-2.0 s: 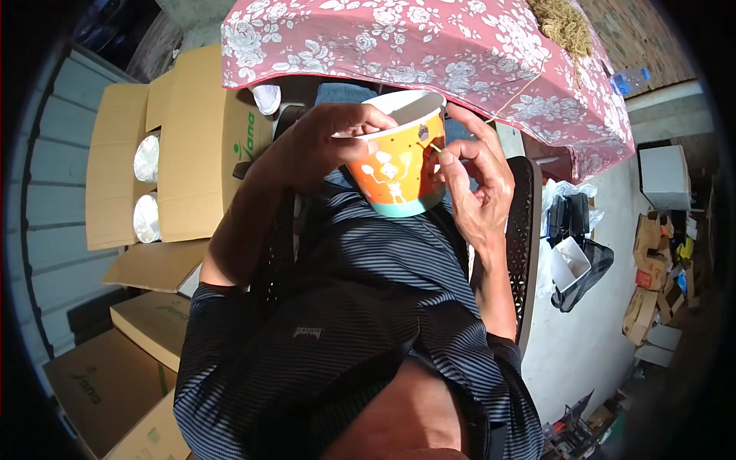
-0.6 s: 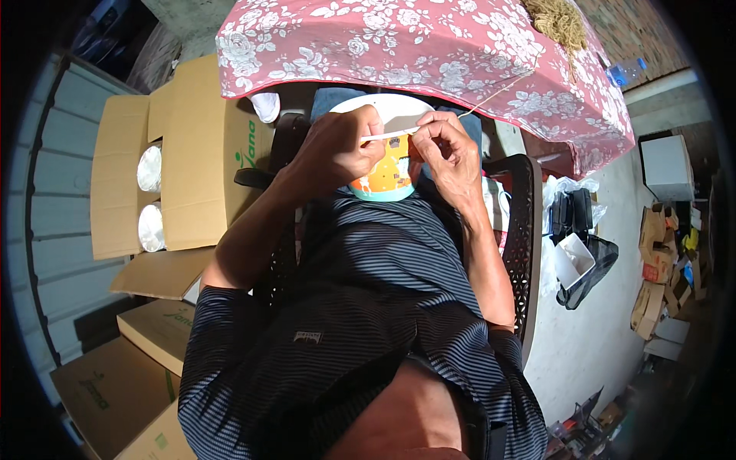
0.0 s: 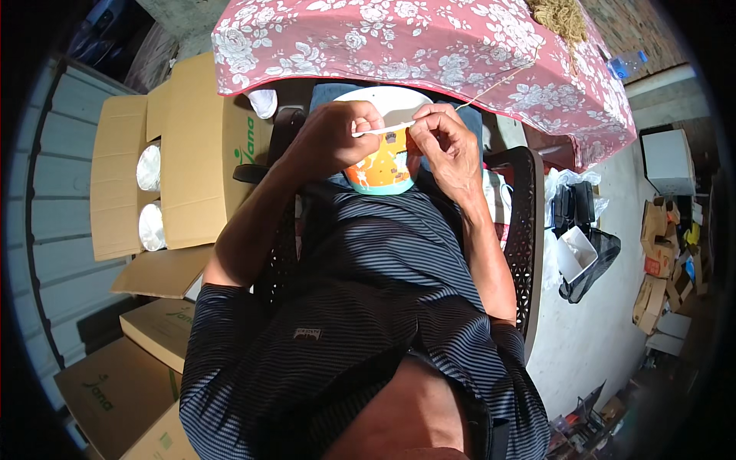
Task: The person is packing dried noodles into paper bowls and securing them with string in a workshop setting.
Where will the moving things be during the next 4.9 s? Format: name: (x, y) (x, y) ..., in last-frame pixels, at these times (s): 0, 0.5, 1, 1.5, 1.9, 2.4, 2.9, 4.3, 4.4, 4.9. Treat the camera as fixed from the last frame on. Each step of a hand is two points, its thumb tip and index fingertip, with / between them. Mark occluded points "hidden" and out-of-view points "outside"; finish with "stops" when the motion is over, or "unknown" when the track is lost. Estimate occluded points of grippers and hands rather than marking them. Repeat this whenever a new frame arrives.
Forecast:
orange patterned paper bowl: (381, 140) (382, 140) (376, 129) (375, 130) (374, 128) (375, 127) (376, 129) (369, 129) stops
piece of twine: (460, 108) (463, 109) (469, 115) (462, 118) (462, 122) (461, 119) (459, 122) (436, 136) stops
left hand: (371, 141)/(374, 133) (371, 151)/(375, 136) (380, 145)/(365, 130) (382, 153)/(384, 110) (384, 156)/(389, 109) (390, 162)/(393, 114) (391, 140)/(396, 136) (429, 146)/(422, 149) (424, 140)/(420, 146) (421, 135)/(420, 144)
right hand: (414, 131)/(414, 133) (419, 132)/(417, 133) (426, 145)/(428, 143) (415, 147)/(419, 148) (413, 149)/(419, 152) (410, 148)/(416, 150) (410, 150)/(416, 150) (447, 141)/(452, 139) (441, 154)/(440, 143) (429, 154)/(432, 148)

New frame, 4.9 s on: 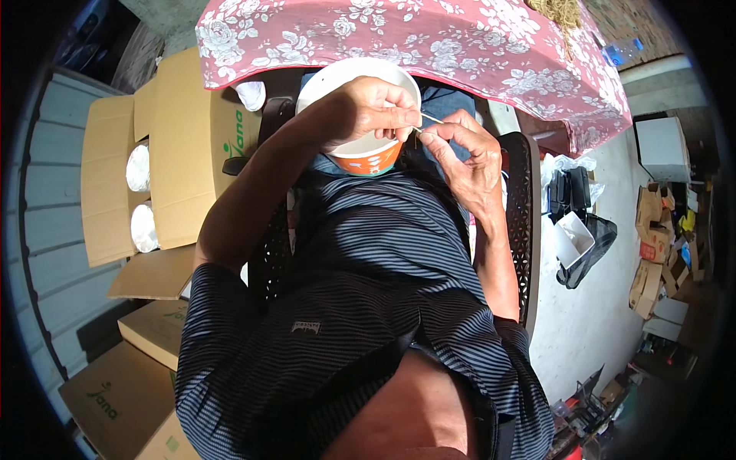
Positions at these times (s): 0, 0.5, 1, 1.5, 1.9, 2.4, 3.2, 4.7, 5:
orange patterned paper bowl: (361, 116) (360, 117) (360, 118) (361, 117) (361, 117) (359, 117) (367, 109) (374, 106) (372, 106)
piece of twine: (428, 117) (419, 133) (428, 114) (433, 120) (427, 128) (419, 130) (436, 117) (452, 106) (445, 94)
left hand: (415, 122)/(413, 130) (402, 120)/(414, 108) (403, 120)/(411, 106) (410, 118)/(417, 108) (409, 118)/(417, 108) (407, 108)/(413, 104) (423, 129)/(424, 133) (436, 118)/(432, 125) (430, 111)/(426, 122)
right hand: (423, 140)/(426, 134) (425, 141)/(428, 141) (434, 138)/(437, 107) (424, 133)/(425, 105) (440, 128)/(440, 135) (452, 133)/(452, 114) (455, 117)/(446, 111) (478, 71)/(469, 70) (463, 99)/(464, 94)

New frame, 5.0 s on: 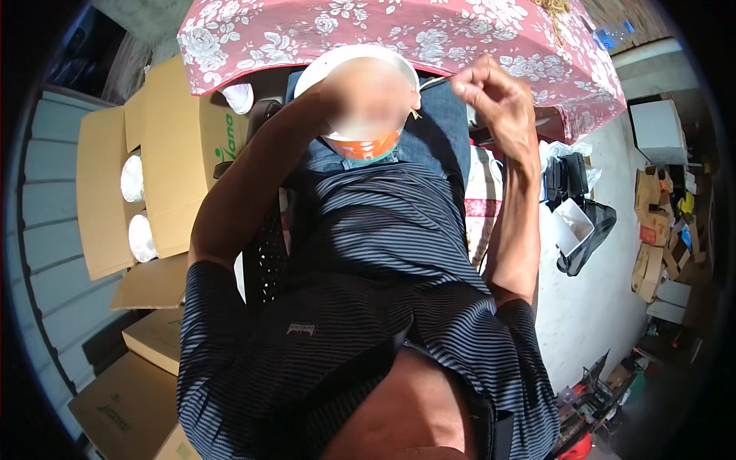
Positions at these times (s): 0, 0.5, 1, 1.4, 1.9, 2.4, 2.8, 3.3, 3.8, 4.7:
piece of twine: (431, 85) (426, 96) (427, 95) (417, 126) (423, 137) (432, 130) (425, 125) (421, 124) stops
left hand: (417, 104)/(414, 115) (415, 100)/(416, 111) (412, 102)/(411, 113) (399, 89)/(404, 96) (416, 148)/(428, 127) (422, 137)/(426, 122) (418, 134)/(424, 118) (417, 120)/(417, 109) (416, 116)/(417, 104) (417, 114)/(417, 113)
right hand: (450, 90)/(451, 85) (411, 128)/(412, 114) (420, 129)/(420, 128) (423, 137)/(427, 141) (436, 148)/(434, 152) (444, 128)/(435, 135) (431, 131)/(425, 130) (426, 128)/(423, 131) stops

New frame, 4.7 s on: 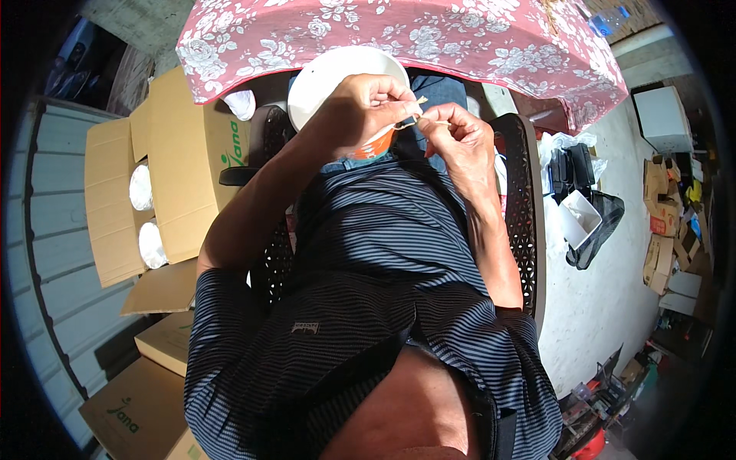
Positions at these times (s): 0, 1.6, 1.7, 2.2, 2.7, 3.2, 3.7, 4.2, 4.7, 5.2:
orange patterned paper bowl: (351, 103) (362, 107) (363, 107) (362, 106) (366, 106) (371, 107) (369, 108) (371, 107) (370, 107) (363, 106)
left hand: (413, 111)/(414, 110) (415, 127)/(409, 117) (414, 128)/(407, 117) (410, 119)/(407, 118) (411, 113)/(412, 111) (414, 110)/(412, 96) (410, 107)/(406, 92) (415, 107)/(407, 93) (415, 111)/(413, 100) (399, 100)/(402, 89)
right hand: (421, 122)/(419, 124) (425, 118)/(424, 114) (425, 117)/(425, 113) (426, 119)/(423, 115) (428, 119)/(423, 119) (434, 114)/(427, 115) (422, 122)/(428, 113) (430, 113)/(428, 113) (430, 113)/(428, 117) (433, 118)/(431, 129)

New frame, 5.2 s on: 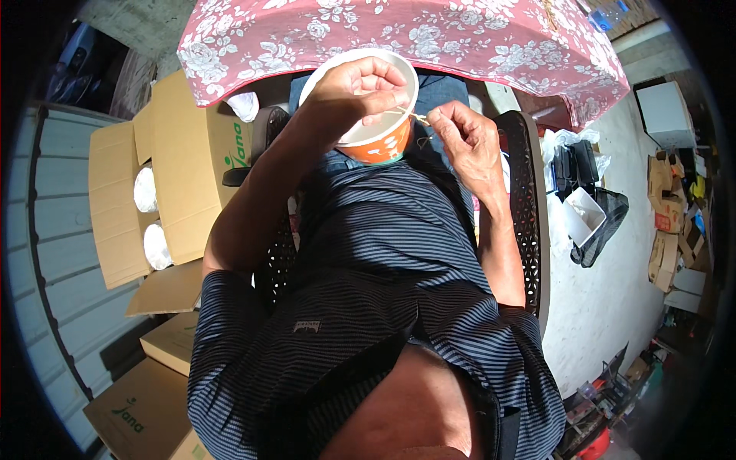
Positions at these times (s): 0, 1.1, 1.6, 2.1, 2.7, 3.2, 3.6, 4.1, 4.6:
orange patterned paper bowl: (363, 106) (391, 116) (449, 129) (364, 114) (360, 111) (377, 116) (384, 133) (354, 157) (372, 105)
piece of twine: (414, 116) (449, 128) (529, 96) (464, 89) (484, 126) (485, 124) (505, 140) (426, 131) (394, 118)
left hand: (399, 100)/(402, 89) (421, 127)/(420, 119) (380, 119)/(393, 119) (277, 145)/(319, 128) (343, 123)/(351, 110) (391, 172)/(396, 135) (367, 195)/(398, 183) (419, 167)/(405, 137) (382, 133)/(382, 125)
right hand: (433, 117)/(431, 128) (490, 125)/(474, 147) (551, 43)/(535, 63) (502, 52)/(487, 66) (554, 131)/(548, 137) (596, 85)/(580, 76) (596, 101)/(597, 88) (431, 114)/(427, 98) (414, 116)/(409, 115)

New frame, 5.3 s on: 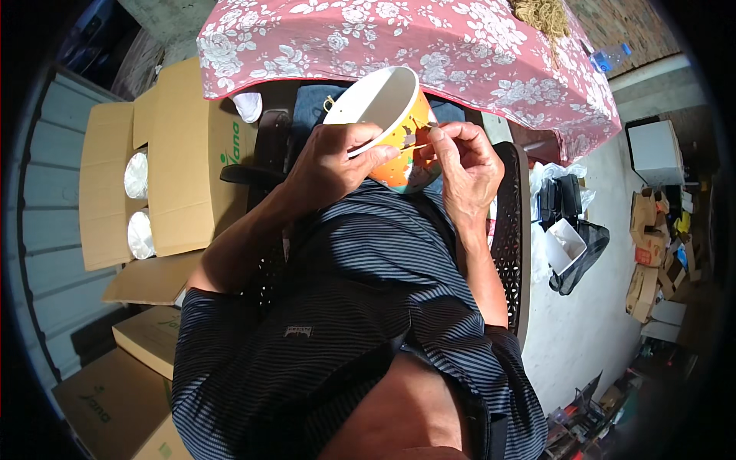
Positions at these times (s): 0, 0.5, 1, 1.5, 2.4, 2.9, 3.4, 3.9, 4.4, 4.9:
orange patterned paper bowl: (385, 130) (385, 131) (383, 131) (372, 127) (375, 126) (380, 123) (379, 124) (377, 126) (352, 150) (354, 150)
piece of twine: (414, 147) (414, 153) (413, 159) (411, 165) (393, 165) (385, 156) (391, 159) (380, 175) (379, 203) (392, 138)
left hand: (391, 153)/(379, 148) (394, 162)/(379, 153) (398, 166)/(388, 149) (396, 140)/(406, 123) (392, 144)/(391, 141) (382, 140)/(383, 132) (378, 155)/(391, 132) (375, 139)/(385, 131) (392, 144)/(395, 142) (384, 146)/(386, 143)
right hand: (434, 132)/(435, 130) (435, 135)/(437, 134) (429, 137)/(434, 137) (422, 142)/(430, 142) (407, 143)/(420, 144) (400, 144)/(406, 132) (407, 144)/(410, 134) (404, 157)/(403, 140) (412, 150)/(411, 136) (407, 151)/(413, 128)

